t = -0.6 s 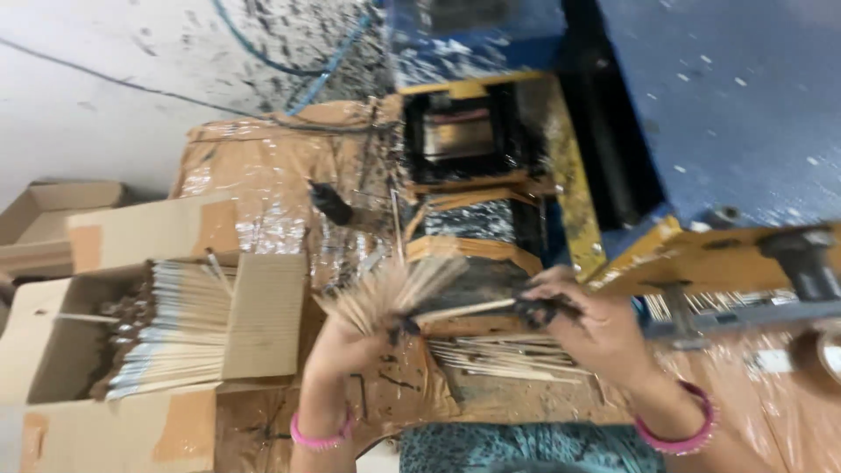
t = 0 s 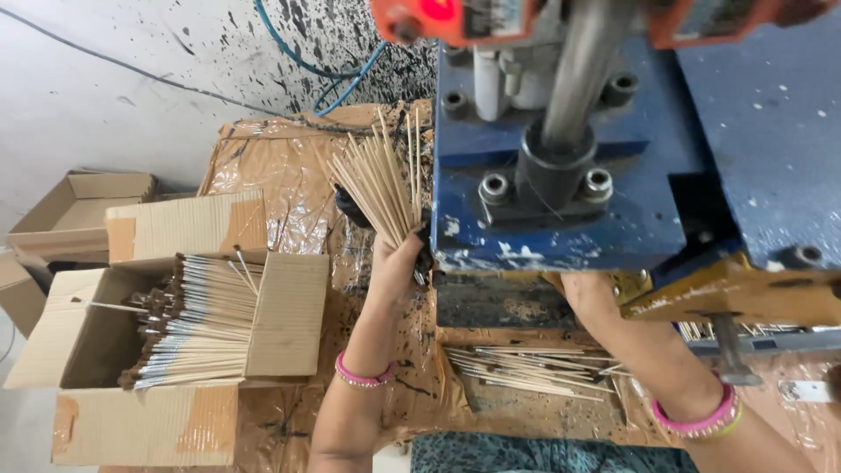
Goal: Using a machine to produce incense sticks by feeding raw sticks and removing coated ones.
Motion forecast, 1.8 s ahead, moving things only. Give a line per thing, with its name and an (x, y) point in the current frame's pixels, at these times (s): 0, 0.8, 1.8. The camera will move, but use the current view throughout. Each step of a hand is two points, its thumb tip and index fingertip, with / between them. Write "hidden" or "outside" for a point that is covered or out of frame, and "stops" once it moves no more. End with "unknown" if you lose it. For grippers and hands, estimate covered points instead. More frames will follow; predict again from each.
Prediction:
bundle of wooden sticks: (384, 191) (439, 327) (350, 245)
single wooden stick: hidden (516, 332) (513, 258)
left hand: (424, 235)/(423, 223) (428, 342)/(439, 329) (386, 264)/(395, 268)
right hand: (573, 260)/(576, 248) (566, 343)/(560, 316) (654, 273)/(656, 258)

